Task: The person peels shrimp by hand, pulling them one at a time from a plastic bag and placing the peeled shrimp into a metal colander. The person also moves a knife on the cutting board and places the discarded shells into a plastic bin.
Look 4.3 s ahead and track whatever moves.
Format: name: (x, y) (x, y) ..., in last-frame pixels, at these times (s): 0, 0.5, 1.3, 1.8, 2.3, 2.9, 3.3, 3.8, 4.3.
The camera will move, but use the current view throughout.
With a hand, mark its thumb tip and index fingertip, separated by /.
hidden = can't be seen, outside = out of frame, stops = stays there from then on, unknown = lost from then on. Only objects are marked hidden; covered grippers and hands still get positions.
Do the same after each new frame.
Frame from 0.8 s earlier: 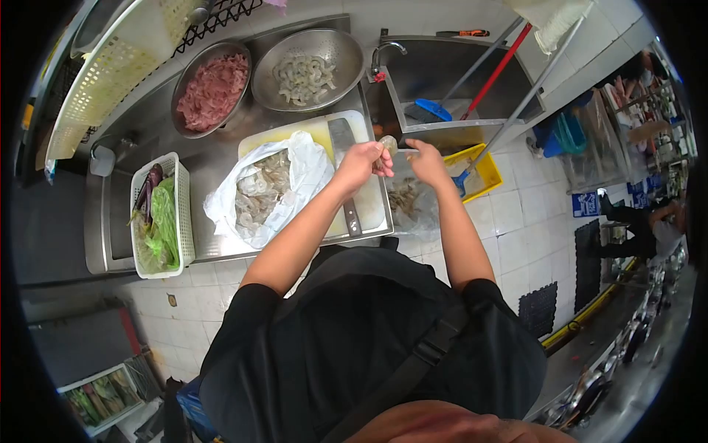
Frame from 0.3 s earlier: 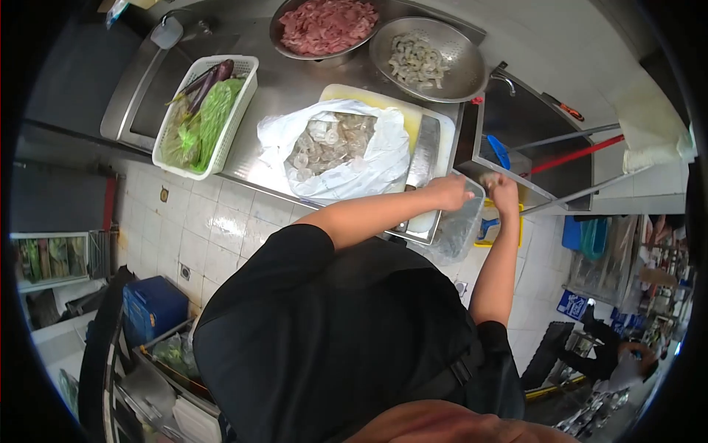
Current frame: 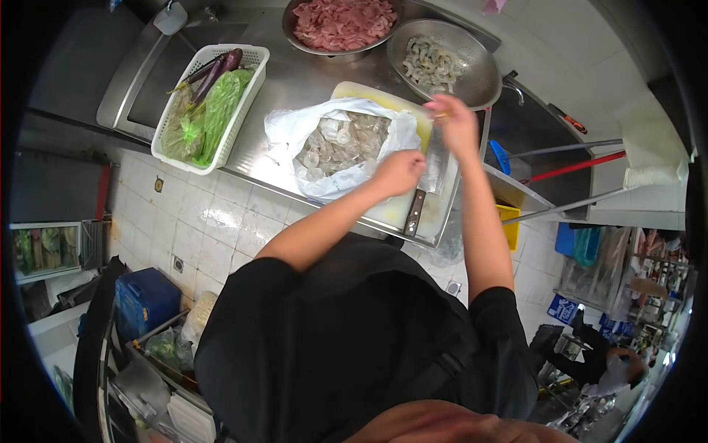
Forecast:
raw grey shrimp: hidden hidden hidden hidden (369, 123) (389, 127) (410, 123) (436, 130) (481, 168)
left hand: (423, 166)/(422, 164) (332, 147)/(334, 148) (361, 134)/(358, 129) (350, 144)/(359, 136) (364, 118)/(367, 132) (384, 123)/(385, 140) (399, 116)/(404, 130) (422, 130)/(426, 145) (474, 164)/(470, 177)
right hand: (438, 114)/(434, 97) (364, 134)/(366, 127) (396, 151)/(395, 141) (380, 139)/(376, 132) (377, 126)/(374, 110) (401, 124)/(395, 120) (413, 132)/(412, 127) (463, 143)/(459, 143) (482, 171)/(476, 171)

